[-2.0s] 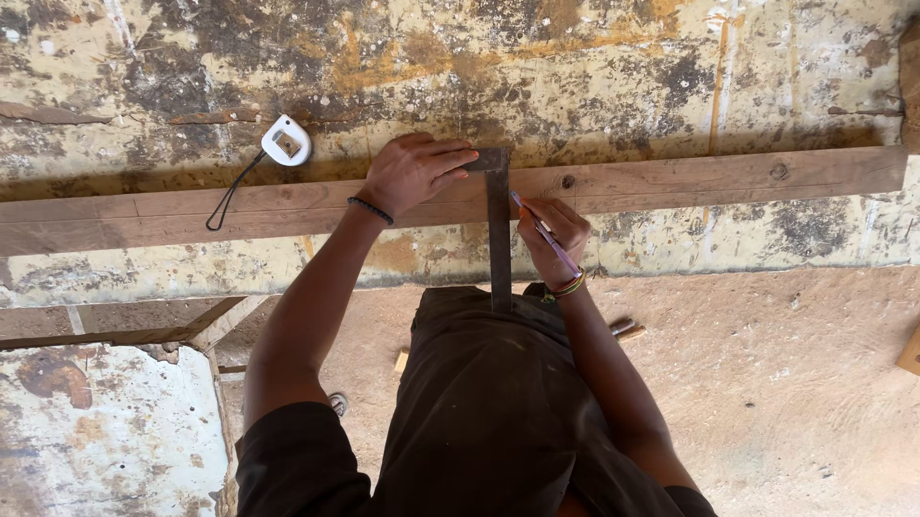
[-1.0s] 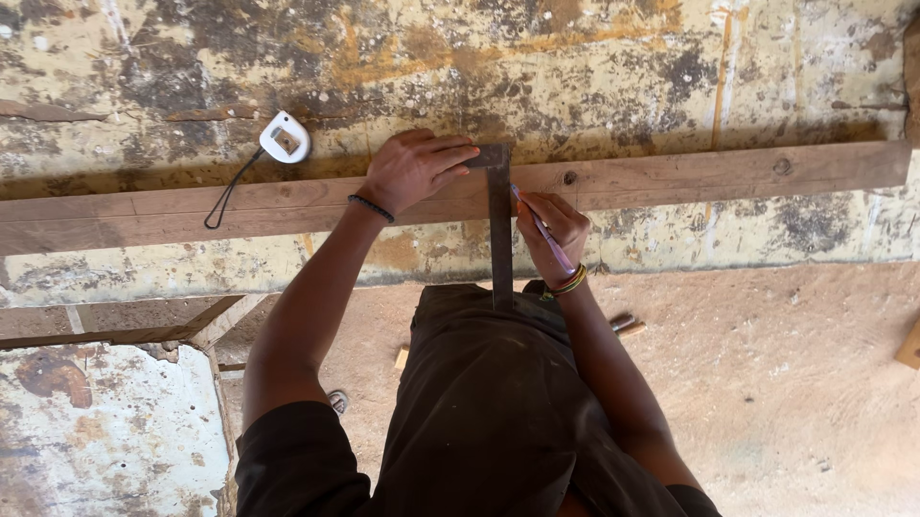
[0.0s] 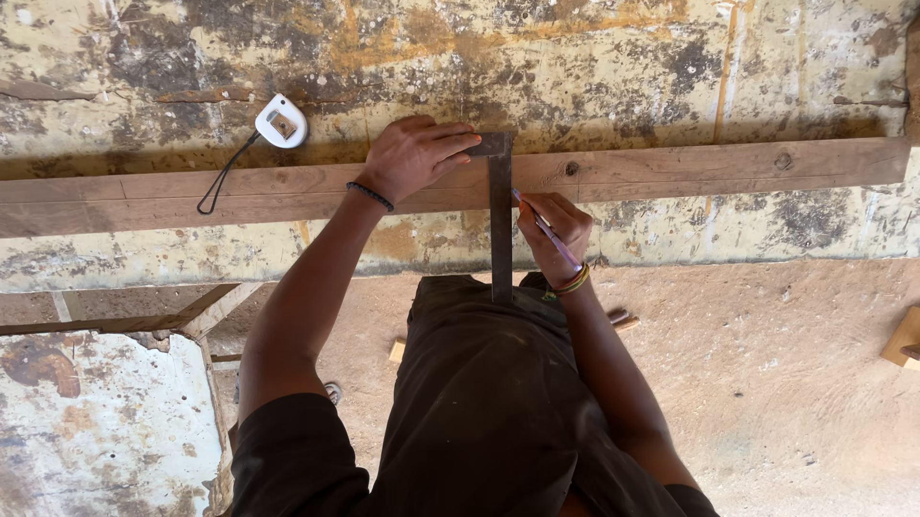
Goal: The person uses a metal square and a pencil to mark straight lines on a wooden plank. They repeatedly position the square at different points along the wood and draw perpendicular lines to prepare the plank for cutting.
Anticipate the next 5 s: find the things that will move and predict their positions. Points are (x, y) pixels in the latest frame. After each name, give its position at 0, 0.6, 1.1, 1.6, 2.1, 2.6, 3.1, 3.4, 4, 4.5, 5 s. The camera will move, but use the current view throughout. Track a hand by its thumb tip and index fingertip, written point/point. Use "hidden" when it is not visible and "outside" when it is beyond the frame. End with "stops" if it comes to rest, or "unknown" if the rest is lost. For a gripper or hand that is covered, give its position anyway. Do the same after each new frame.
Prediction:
purple pencil: (549, 234) (554, 242) (549, 227) (547, 218) (547, 212) (554, 223) (556, 225) (551, 248) (553, 230) (539, 243) (582, 252)
left hand: (467, 161)/(474, 142) (467, 160)/(473, 140) (466, 157)/(472, 136) (466, 159)/(472, 137) (465, 162)/(471, 142) (465, 158)/(469, 138) (467, 158)/(471, 138) (466, 155)/(472, 135) (467, 156)/(471, 138) (464, 154)/(471, 133) (461, 153)/(466, 123)
right hand: (524, 201)/(526, 193) (525, 215)/(525, 208) (523, 195)/(525, 191) (519, 185)/(523, 178) (525, 179)/(525, 174) (522, 192)/(527, 187) (524, 200)/(526, 196) (515, 213)/(518, 220) (526, 202)/(530, 193) (519, 209)/(520, 208) (554, 200)/(552, 202)

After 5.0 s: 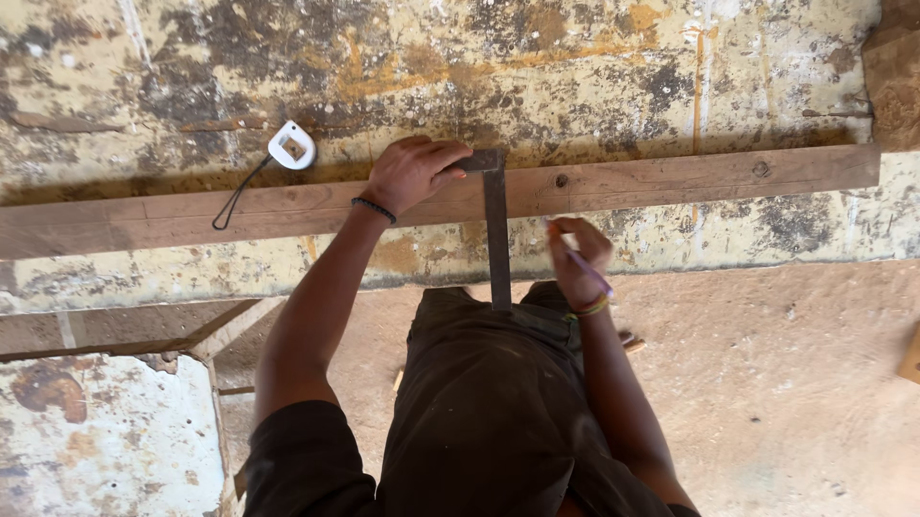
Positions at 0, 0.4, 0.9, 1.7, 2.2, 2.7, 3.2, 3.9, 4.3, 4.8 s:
dark metal try square: (494, 215) (494, 208) (425, 249) (668, 294) (656, 249) (683, 232) (721, 196) (721, 195) (713, 192) (708, 181)
purple pencil: (582, 263) (670, 298) (814, 306) (826, 203) (804, 206) (806, 231) (809, 230) (810, 180) (804, 182) (802, 171)
long wooden plank: (440, 200) (440, 200) (440, 200) (420, 188) (401, 192) (416, 195) (449, 184) (430, 190) (431, 178) (424, 166)
left hand: (466, 175)/(469, 149) (468, 173)/(452, 141) (385, 223)/(370, 216) (625, 288)/(606, 279) (612, 236)/(586, 222) (649, 213)/(630, 193) (714, 160)/(700, 140) (702, 151)/(708, 133) (696, 149)/(700, 134) (692, 136)/(700, 118)
right hand: (554, 215)/(552, 218) (670, 270)/(665, 234) (836, 269)/(808, 244) (830, 181)/(868, 161) (808, 185)/(814, 181) (812, 205)/(816, 198) (800, 213)/(809, 204) (799, 162)/(804, 151) (799, 162)/(803, 156) (803, 146)/(801, 152)

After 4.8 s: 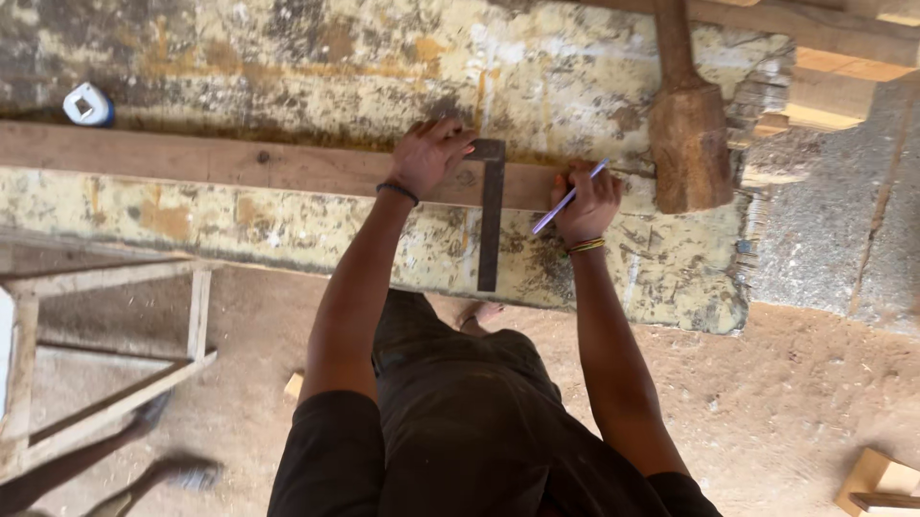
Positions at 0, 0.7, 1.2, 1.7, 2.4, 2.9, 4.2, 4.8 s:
right hand: (563, 172)/(571, 180) (560, 169)/(569, 179) (562, 167)/(571, 171) (563, 172)/(571, 174) (565, 172)/(572, 177) (565, 170)/(572, 177) (560, 171)/(568, 177) (579, 176)/(606, 156)

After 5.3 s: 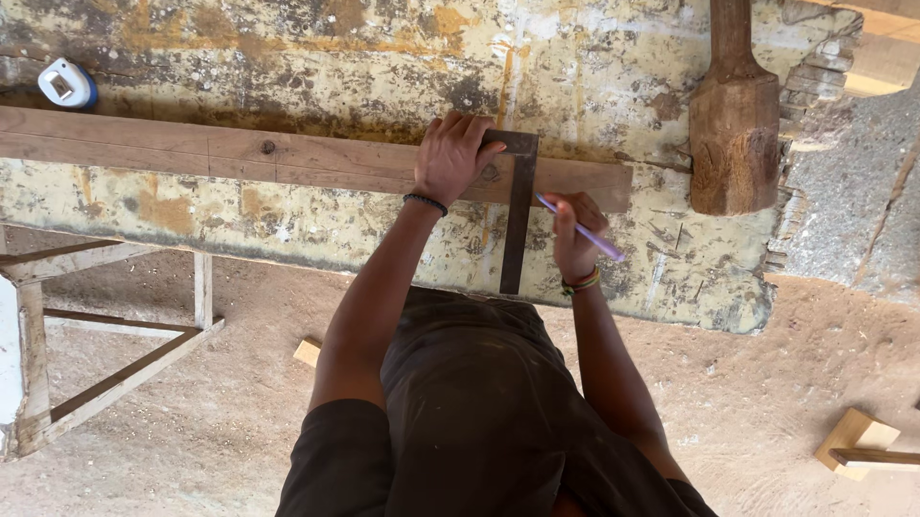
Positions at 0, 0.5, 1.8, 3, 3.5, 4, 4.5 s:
purple pencil: (581, 228) (565, 226) (556, 249) (555, 272) (612, 228) (591, 204) (588, 207)
right hand: (565, 197)/(549, 197) (545, 199)/(550, 192) (539, 220)/(540, 213) (533, 241)/(533, 240) (602, 201)/(601, 197) (581, 175)/(582, 169) (576, 176)/(582, 172)

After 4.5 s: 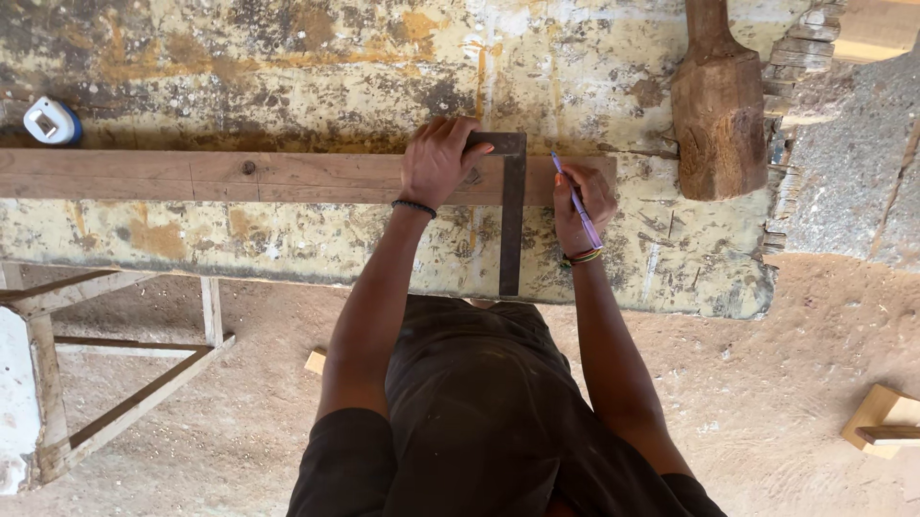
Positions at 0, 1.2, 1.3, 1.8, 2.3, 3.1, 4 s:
purple pencil: (576, 203) (567, 200) (563, 198) (556, 236) (592, 209) (561, 198) (554, 197)
right hand: (562, 172)/(567, 167) (547, 174)/(550, 167) (544, 174)/(547, 165) (539, 198)/(536, 201) (575, 187)/(580, 178) (543, 175)/(546, 169) (539, 177)/(540, 169)

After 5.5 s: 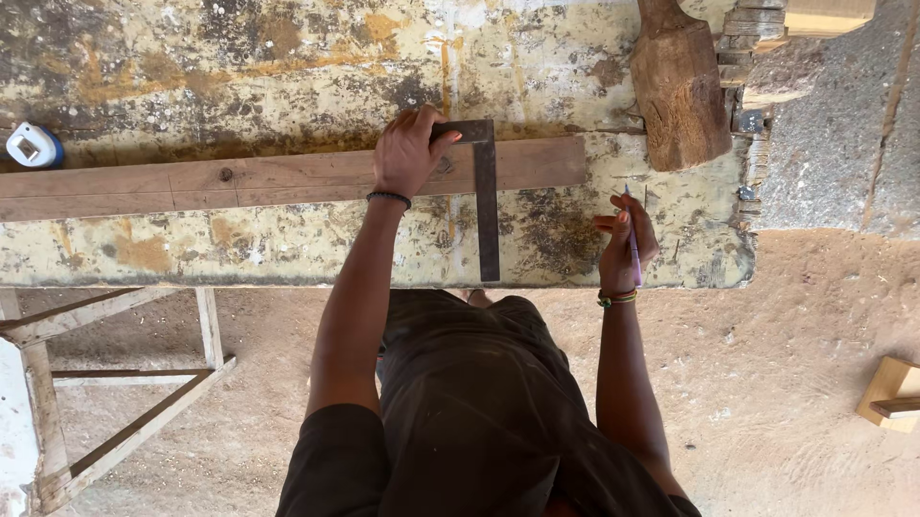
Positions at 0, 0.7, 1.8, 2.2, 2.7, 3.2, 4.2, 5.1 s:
dark metal try square: (486, 185) (491, 183) (523, 178) stops
purple pencil: (632, 237) (633, 224) (633, 220) (634, 217) (622, 208) (602, 195) (575, 185) (568, 215)
left hand: (457, 132)/(437, 124) (462, 128)/(443, 119) (497, 122)/(478, 113) (498, 126)/(478, 116) (495, 126)/(475, 120) stops
right hand: (626, 213)/(624, 195) (624, 193)/(624, 186) (625, 193)/(620, 187) (631, 199)/(627, 177) (614, 180)/(600, 158) (587, 164)/(582, 155) (555, 161)/(558, 151) (549, 179)/(548, 183)

